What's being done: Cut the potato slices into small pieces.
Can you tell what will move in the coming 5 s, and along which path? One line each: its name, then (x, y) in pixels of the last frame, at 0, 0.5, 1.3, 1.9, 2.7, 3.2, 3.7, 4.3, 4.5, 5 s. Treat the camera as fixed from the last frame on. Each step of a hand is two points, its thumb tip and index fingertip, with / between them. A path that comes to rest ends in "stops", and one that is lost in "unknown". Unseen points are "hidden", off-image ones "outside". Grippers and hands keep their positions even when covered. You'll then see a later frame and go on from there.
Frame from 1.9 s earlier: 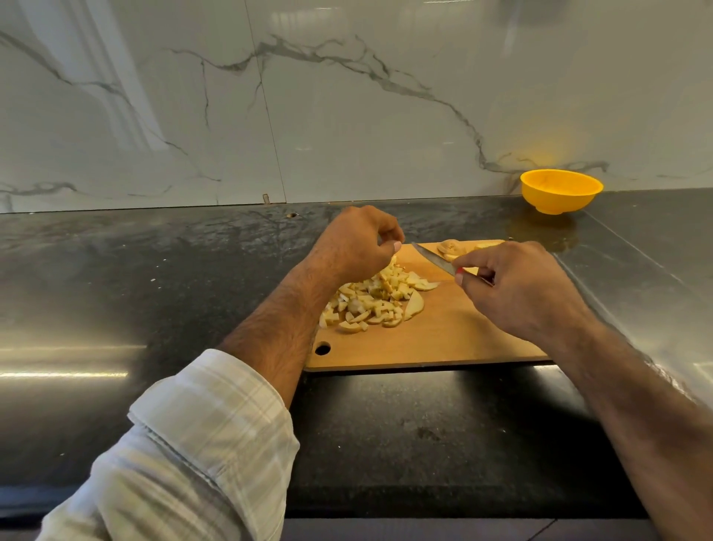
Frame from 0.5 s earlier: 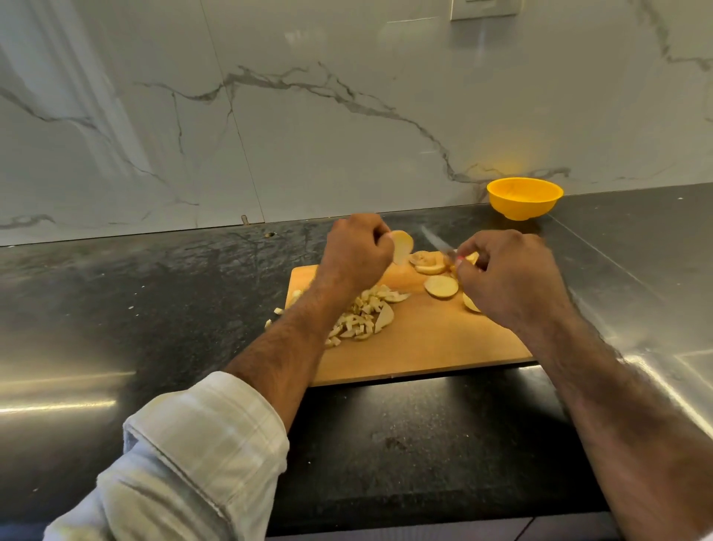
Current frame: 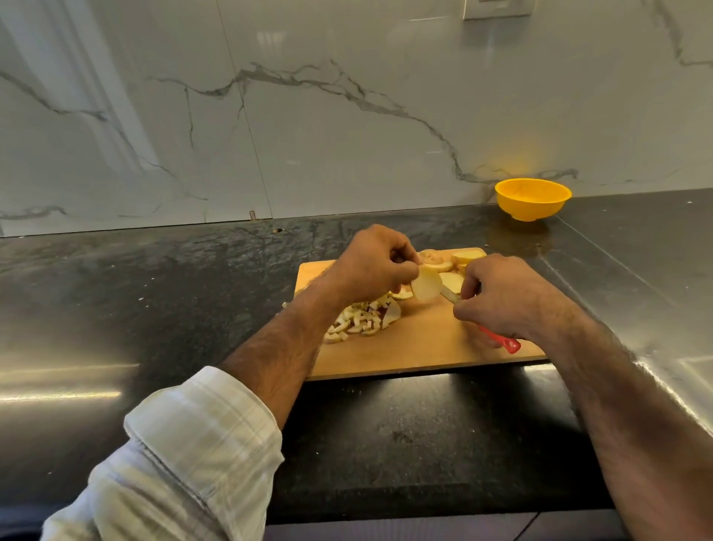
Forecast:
small knife with red handle: (468, 311) (457, 308) (431, 312) (431, 317) (428, 316) (423, 308) (425, 314) (437, 317) (462, 314) (452, 312)
left hand: (410, 268)/(413, 268) (413, 287)/(417, 280) (410, 295)/(423, 284) (409, 290)/(412, 286) (406, 289)/(404, 286) (407, 290)/(402, 287) (400, 288)/(402, 284) (403, 284)/(405, 279) (402, 293)/(428, 272) (426, 292)/(421, 274)
right hand: (453, 309)/(461, 301) (455, 315)/(449, 290) (425, 328)/(426, 312) (424, 329)/(422, 310) (422, 323)/(418, 302) (422, 319)/(418, 308) (417, 322)/(415, 301) (438, 321)/(429, 307) (455, 322)/(450, 299) (448, 319)/(438, 298)

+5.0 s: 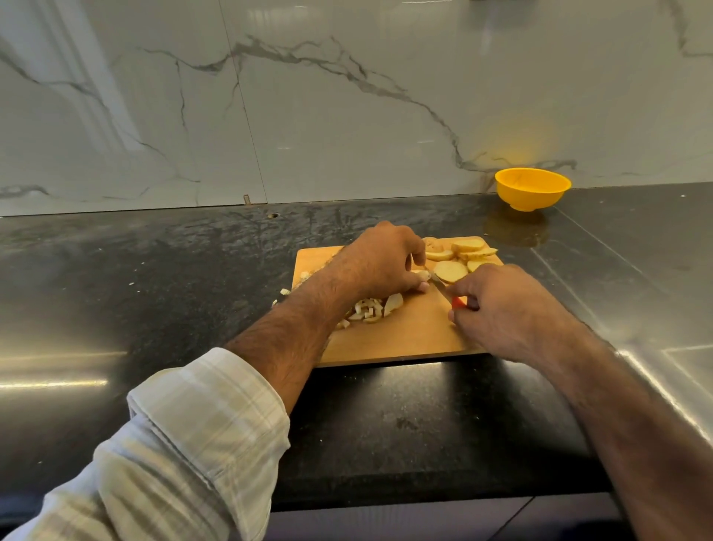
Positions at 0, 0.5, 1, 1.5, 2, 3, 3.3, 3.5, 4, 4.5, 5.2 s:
small knife with red handle: (455, 300) (455, 295) (461, 295) (452, 301) (448, 294) (424, 297) (436, 286) (427, 301) (455, 294) (435, 282) (419, 300)
round potato slice: (420, 277) (420, 283) (425, 276) (424, 281) (419, 280) (417, 277) (412, 276) (417, 278) (416, 278) (405, 284) hidden
left hand: (428, 280)/(423, 261) (416, 275)/(415, 269) (427, 278)/(425, 270) (421, 279)/(422, 276) (414, 279)/(414, 268) (406, 279)/(412, 276) (400, 275)/(406, 266) (400, 279)/(405, 276) (384, 242)/(385, 244) (364, 229)/(352, 237) (359, 224)/(347, 234)
right hand: (451, 307)/(440, 286) (451, 301)/(444, 279) (454, 300)/(448, 277) (449, 306)/(438, 289) (444, 296)/(437, 287) (421, 300)/(421, 284) (432, 290)/(427, 279) (420, 308)/(417, 289) (454, 300)/(447, 283) (433, 287)/(427, 269) (410, 302)/(412, 285)

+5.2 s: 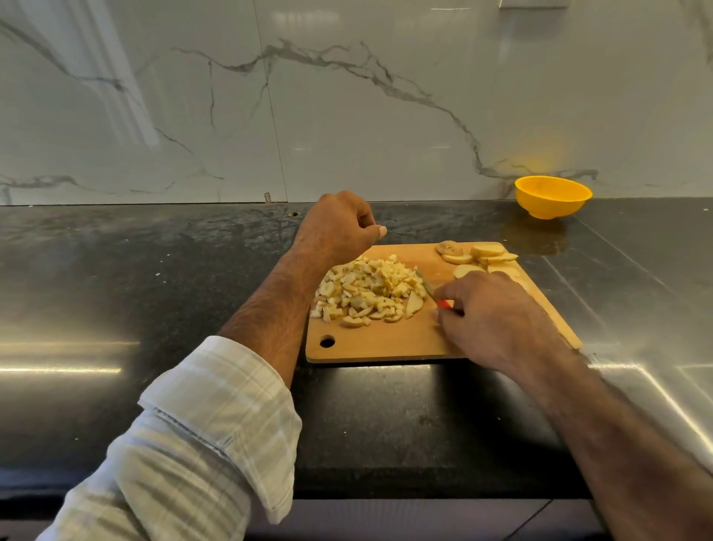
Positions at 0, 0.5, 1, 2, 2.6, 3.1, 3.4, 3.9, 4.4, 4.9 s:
small knife with red handle: (440, 301) (445, 298) (444, 267) (536, 257) (518, 269) (502, 282) (509, 312) (498, 314) (500, 315) (495, 311)
round potato slice: (468, 271) (468, 271) (472, 272) (480, 273) (459, 284) (458, 298) (457, 301) (462, 299) (462, 293) (461, 292)
left hand: (383, 225)/(369, 234) (384, 225)/(369, 232) (403, 251)/(411, 242) (488, 283)/(484, 256) (445, 262)/(448, 241) (440, 253)/(446, 239) (456, 300)/(450, 281) (459, 300)/(453, 287) (462, 294)/(458, 279) (463, 295)/(461, 284)
right hand: (432, 303)/(434, 286) (441, 299)/(441, 280) (448, 267)/(439, 253) (542, 260)/(540, 252) (524, 267)/(520, 264) (503, 282)/(501, 273) (510, 315)/(508, 306) (498, 319)/(496, 299) (506, 317)/(499, 292) (495, 317)/(488, 292)

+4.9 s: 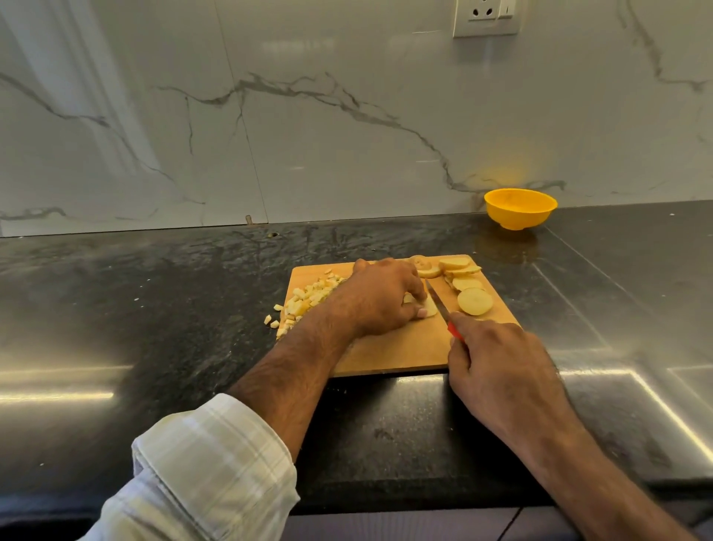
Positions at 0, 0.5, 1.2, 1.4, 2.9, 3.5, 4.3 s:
small knife with red handle: (450, 323) (439, 320) (432, 324) (429, 315) (425, 327) (420, 334) (413, 317)
left hand: (426, 308)/(426, 298) (421, 308)/(427, 301) (417, 307)/(422, 302) (416, 308)/(423, 303) (405, 303)/(407, 301) (399, 308)/(399, 309) (400, 306)/(400, 304)
right hand: (448, 329)/(445, 306) (440, 350)/(436, 342) (428, 351)/(426, 338) (429, 341)/(427, 334) (416, 363)/(421, 350) (416, 378)/(418, 361) (410, 353)/(409, 334)

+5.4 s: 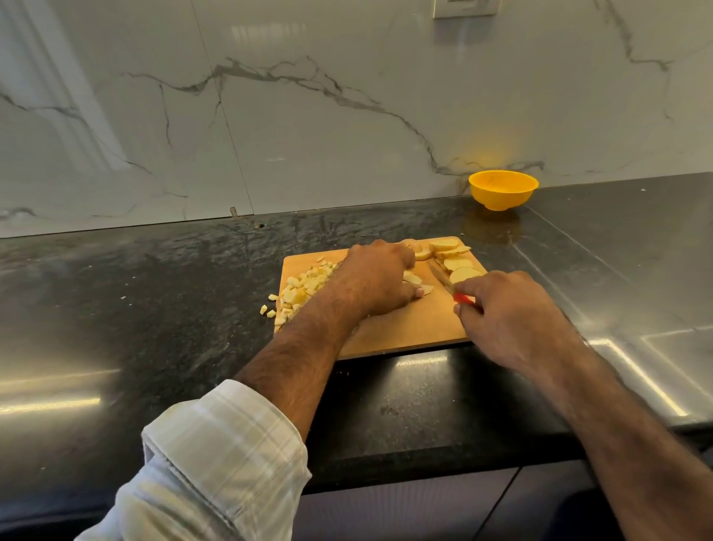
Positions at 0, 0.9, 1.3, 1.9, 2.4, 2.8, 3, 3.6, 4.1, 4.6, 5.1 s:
small knife with red handle: (456, 294) (455, 303) (455, 303) (456, 303) (455, 298) (437, 310) (431, 297) (429, 304) (428, 287) (417, 293) (427, 311)
left hand: (421, 286)/(412, 263) (402, 285)/(400, 280) (417, 287)/(412, 282) (417, 287)/(414, 285) (420, 284)/(417, 278) (417, 290)/(417, 285) (416, 289)/(417, 284) (409, 284)/(411, 280) (409, 286)/(410, 282) (403, 290)/(407, 287) (399, 278)/(399, 273)
right hand: (454, 301)/(450, 282) (454, 306)/(452, 285) (453, 304)/(452, 282) (452, 304)/(451, 281) (455, 300)/(451, 285) (435, 332)/(434, 328) (429, 323)/(429, 319) (421, 331)/(425, 322) (428, 317)/(428, 307) (414, 332)/(414, 317) (421, 338)/(424, 321)

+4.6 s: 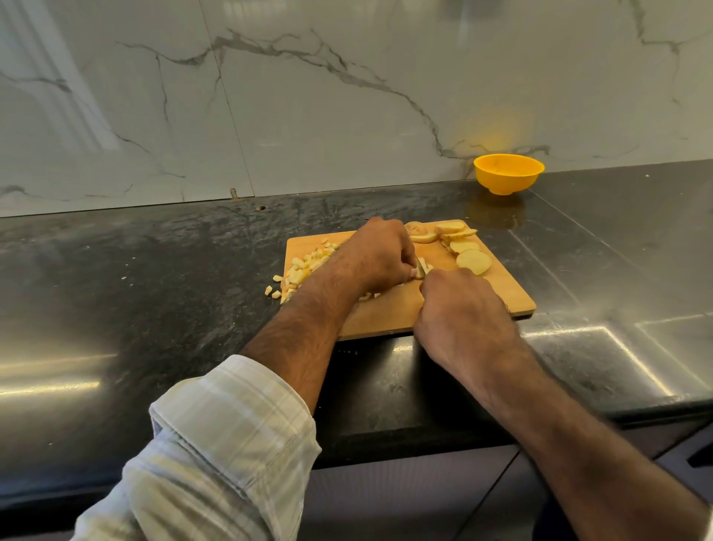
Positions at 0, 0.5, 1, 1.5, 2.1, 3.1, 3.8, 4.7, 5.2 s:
small knife with red handle: (426, 273) (437, 291) (430, 289) (424, 288) (422, 294) (419, 278) (455, 317) (430, 278) (423, 255)
round potato slice: (421, 269) (418, 269) (417, 261) (423, 269) (424, 270) (398, 267) hidden hidden hidden
left hand: (410, 272)/(413, 269) (406, 260)/(406, 255) (405, 270)/(410, 267) (402, 263)/(405, 260) (404, 266)/(405, 266) (374, 218)/(363, 228) (389, 229)/(378, 236) (379, 219)/(368, 225) (389, 236)/(389, 238)
right hand: (423, 312)/(422, 298) (431, 317)/(433, 301) (413, 305)/(413, 284) (416, 316)/(420, 298) (424, 319)/(422, 306) (417, 279)/(416, 259) (450, 317)/(452, 317) (428, 280)/(426, 261) (426, 254)/(425, 243)

